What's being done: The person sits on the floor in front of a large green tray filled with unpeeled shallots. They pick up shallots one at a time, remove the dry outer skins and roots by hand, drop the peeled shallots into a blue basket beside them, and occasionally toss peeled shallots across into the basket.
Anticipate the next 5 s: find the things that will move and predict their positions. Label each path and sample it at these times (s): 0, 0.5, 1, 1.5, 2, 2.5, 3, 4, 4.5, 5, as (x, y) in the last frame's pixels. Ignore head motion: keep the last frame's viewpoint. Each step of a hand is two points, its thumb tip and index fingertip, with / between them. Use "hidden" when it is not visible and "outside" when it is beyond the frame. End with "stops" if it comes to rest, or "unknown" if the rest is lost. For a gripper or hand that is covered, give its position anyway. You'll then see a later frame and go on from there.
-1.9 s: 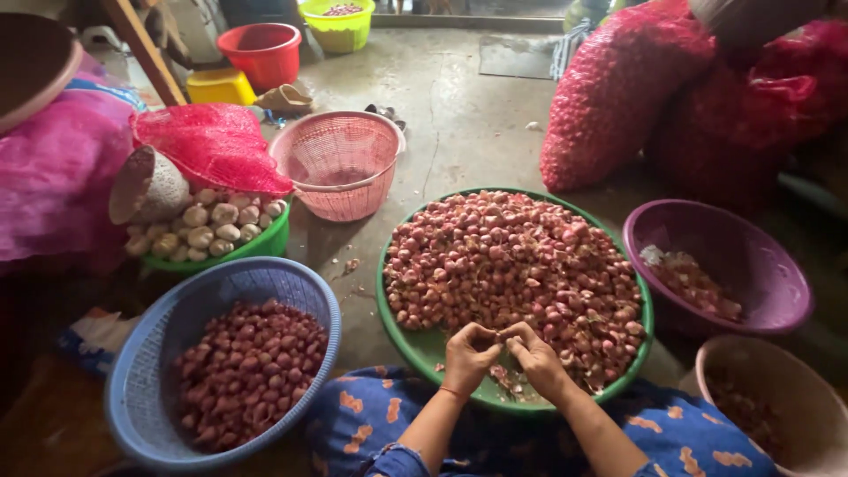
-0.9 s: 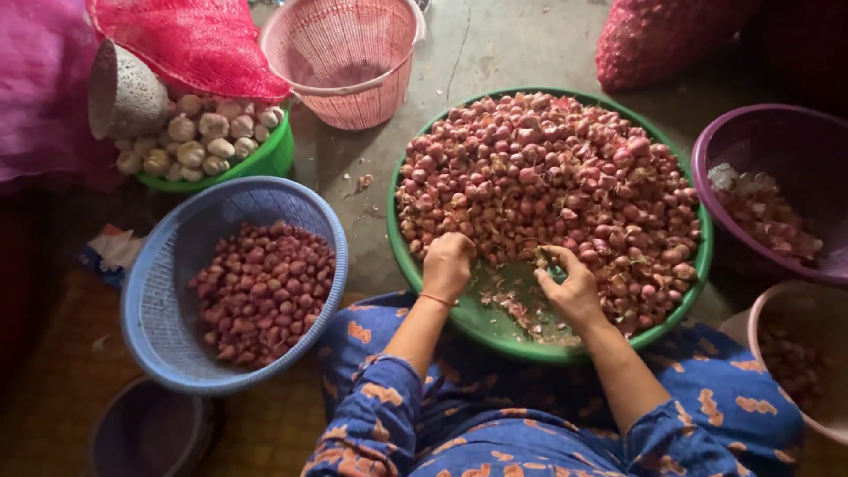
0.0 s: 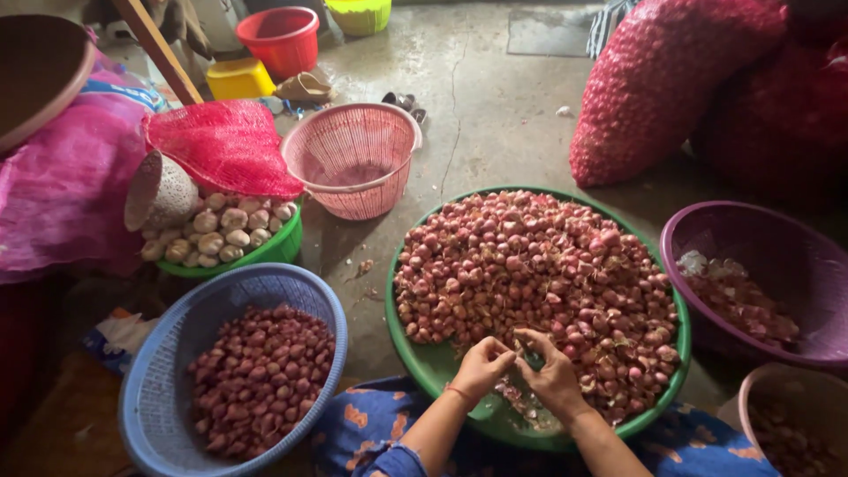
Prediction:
small knife with teal handle: (529, 352) (552, 351) (529, 357) (526, 367) (520, 366) (525, 368) (537, 367) (525, 373) stops
small red shallot: hidden (490, 332) (517, 353) (509, 355) (511, 359) (515, 367) (522, 369) (505, 358) stops
left hand: (517, 347)/(512, 349) (489, 333)/(492, 332) (516, 356)/(511, 361) (508, 360)/(508, 358) (508, 360)/(510, 359) (514, 372)/(512, 368) (514, 371)/(516, 372) (502, 361)/(501, 351) (504, 361)/(498, 353) (503, 357)/(499, 345)
right hand: (514, 357)/(519, 328) (536, 353)/(539, 335) (517, 365)/(516, 354) (528, 364)/(516, 349) (522, 371)/(517, 352) (522, 371)/(517, 355) (524, 368)/(523, 360) (527, 370)/(513, 354) (528, 368)/(515, 349) (531, 367)/(517, 347)

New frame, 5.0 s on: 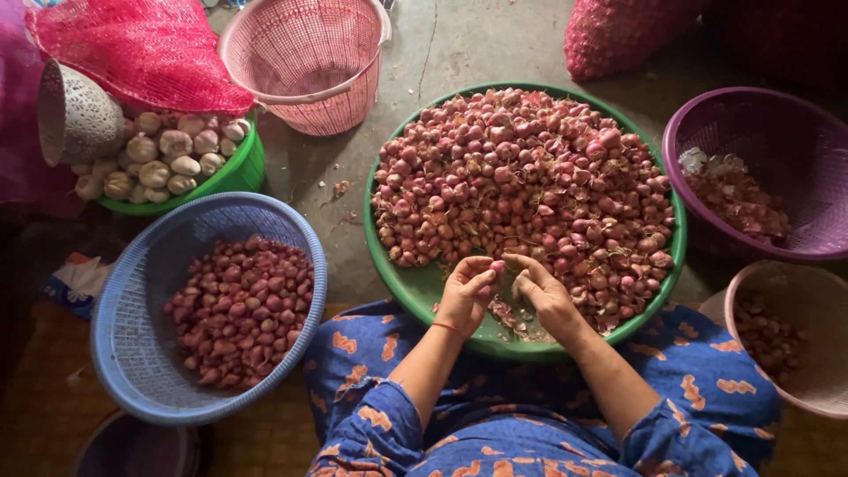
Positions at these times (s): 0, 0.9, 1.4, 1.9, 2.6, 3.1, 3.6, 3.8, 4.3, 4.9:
small knife with teal handle: (518, 282) (516, 282) (523, 262) (528, 270) (523, 263) (521, 274) (515, 278) (516, 279) (529, 275) (528, 275)
small red shallot: hidden hidden hidden (443, 218) (503, 263) (499, 265) (497, 271) (499, 275) (508, 282) (503, 284)
left hand: (491, 272)/(487, 260) (499, 272)/(498, 262) (357, 245)/(342, 227) (452, 227)/(457, 222) (493, 271)/(491, 265) (495, 275)/(492, 264) (500, 276)/(493, 272) (504, 280)/(497, 276) (510, 290)/(506, 272) (498, 284)/(506, 273)
right hand: (519, 280)/(506, 262) (522, 279)/(511, 265) (509, 273)/(505, 264) (512, 277)/(511, 264) (503, 269)/(498, 265) (517, 263)/(509, 252) (510, 279)/(501, 271) (509, 278)/(503, 276) (515, 274)/(513, 274) (513, 275)/(521, 275)

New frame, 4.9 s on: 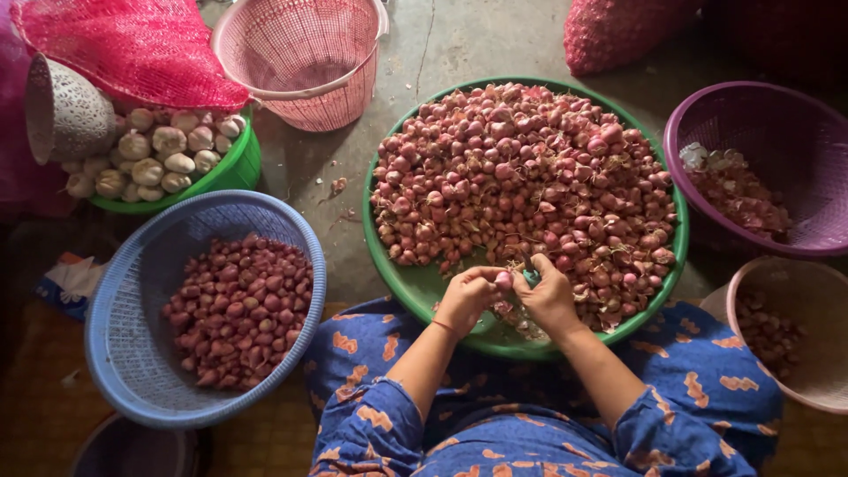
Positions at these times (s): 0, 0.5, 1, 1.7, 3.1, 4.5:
small knife with teal handle: (529, 272) (533, 272) (534, 269) (511, 254) (504, 266) (519, 273)
red shallot with papery skin: hidden hidden (441, 219) (490, 247) (497, 263) (509, 269)
left hand: (498, 281)/(506, 270) (501, 281)/(502, 271) (454, 224)/(452, 216) (481, 253)/(479, 248) (498, 259)/(494, 260) (508, 277)/(507, 258)
right hand: (513, 272)/(521, 272) (515, 274)/(515, 269) (514, 276)/(515, 268) (490, 258)/(490, 243) (507, 268)/(507, 260) (525, 279)/(516, 266)

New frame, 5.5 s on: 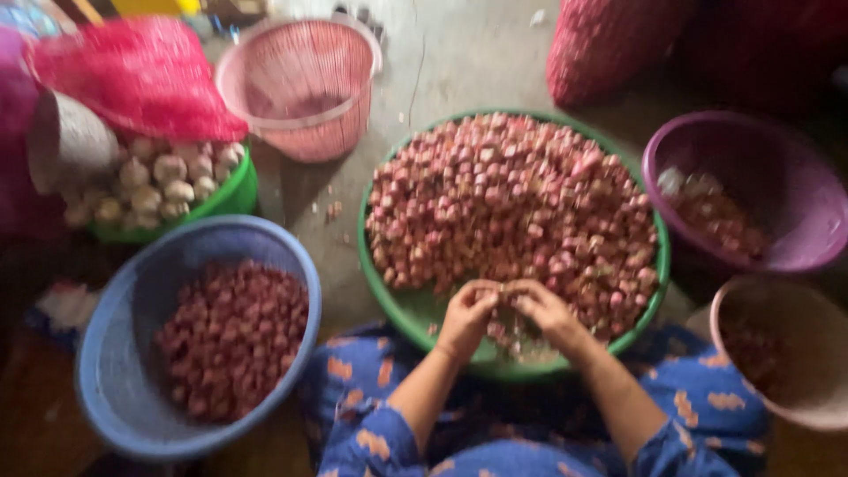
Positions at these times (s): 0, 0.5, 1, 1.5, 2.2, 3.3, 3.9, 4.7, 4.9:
left hand: (495, 294)/(497, 284) (498, 294)/(498, 280) (503, 304)/(501, 290) (493, 295)/(499, 284) (501, 305)/(499, 290) (499, 301)/(480, 282) (485, 295)/(474, 281) (498, 301)/(485, 288) (489, 297)/(482, 283)

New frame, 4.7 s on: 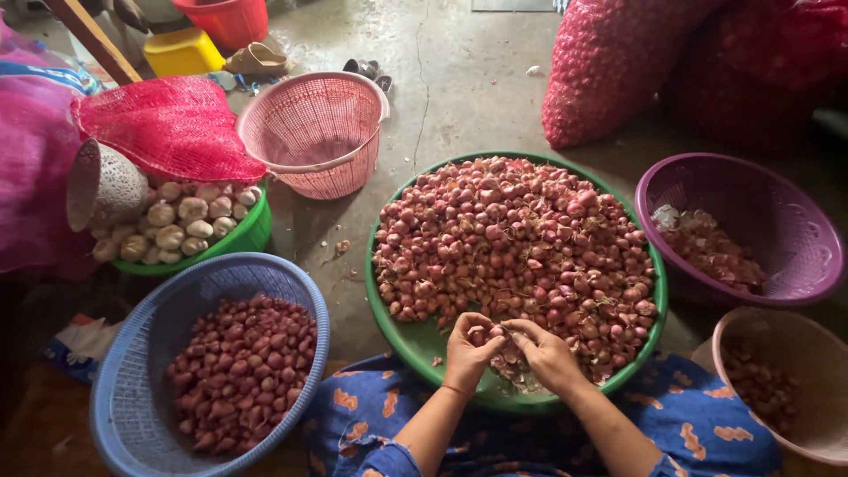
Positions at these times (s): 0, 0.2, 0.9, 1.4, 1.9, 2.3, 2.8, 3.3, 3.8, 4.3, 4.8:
small knife with teal handle: (510, 331) (514, 330) (531, 326) (536, 324) (521, 332) (518, 333) (519, 333) (521, 335) (517, 332) (521, 341) (529, 324)
red shallot with papery skin: (496, 331) (501, 326) (506, 327) (506, 330) (495, 327) (500, 331) (504, 329) (505, 328) (507, 331) (511, 343) (448, 315)
left hand: (502, 335)/(489, 322) (493, 330)/(486, 317) (494, 331)/(499, 320) (496, 334)/(502, 322) (500, 331)/(500, 311) (502, 337)/(502, 319) (496, 331)/(504, 321) (494, 327)/(498, 318) (501, 333)/(509, 327) (516, 343)/(524, 342) (451, 318)/(454, 322)
right hand: (516, 334)/(506, 324) (518, 328)/(508, 318) (513, 332)/(516, 302) (522, 331)/(522, 300) (522, 331)/(513, 311) (522, 338)/(509, 324) (519, 334)/(504, 324) (526, 333)/(513, 317) (520, 342)/(510, 326) (517, 340)/(512, 337) (507, 327)/(506, 304)

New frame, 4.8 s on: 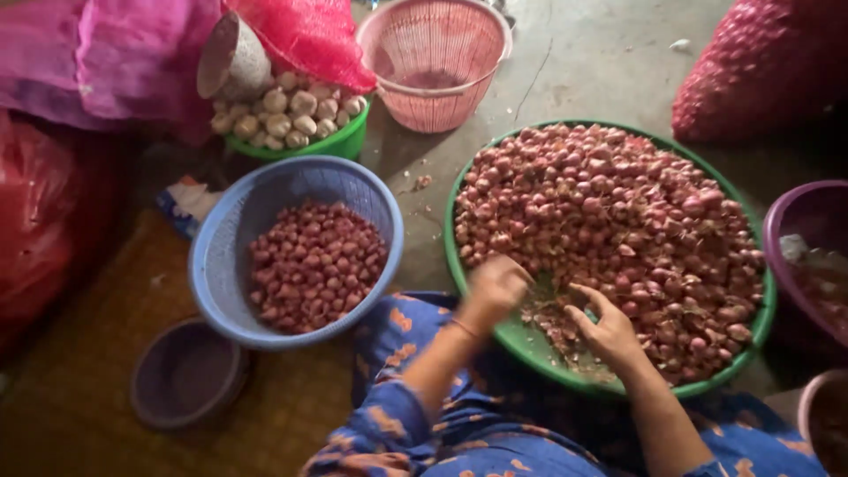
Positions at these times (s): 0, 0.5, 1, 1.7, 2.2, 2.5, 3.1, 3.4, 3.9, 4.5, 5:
small knife with teal handle: (590, 311) (597, 320) (564, 303) (563, 312) (566, 318) (571, 318) (571, 320) (578, 318) (588, 319) (591, 319) (572, 318)
small red shallot: hidden (489, 233) (549, 295) (551, 306) (556, 316) (554, 309) (554, 317) (554, 322) (550, 317) hidden hidden
small red shallot: hidden hidden hidden hidden hidden hidden hidden hidden hidden (503, 272) (555, 310)
left hand: (515, 280)/(517, 284) (499, 241)/(504, 236) (550, 292)/(547, 290) (552, 312)/(548, 303) (557, 323)/(554, 316) (555, 311)/(554, 306) (560, 328)/(552, 312) (559, 331)/(557, 318) (561, 324)/(563, 301) (504, 279)/(507, 277) (555, 304)/(550, 306)
right hand: (567, 307)/(571, 285) (573, 316)/(579, 301) (540, 300)/(542, 291) (563, 318)/(559, 303) (564, 315)/(560, 315) (556, 316)/(557, 310) (549, 316)/(553, 317) (559, 306)/(560, 308) (567, 314)/(571, 302) (570, 318)/(577, 301) (554, 316)/(557, 308)

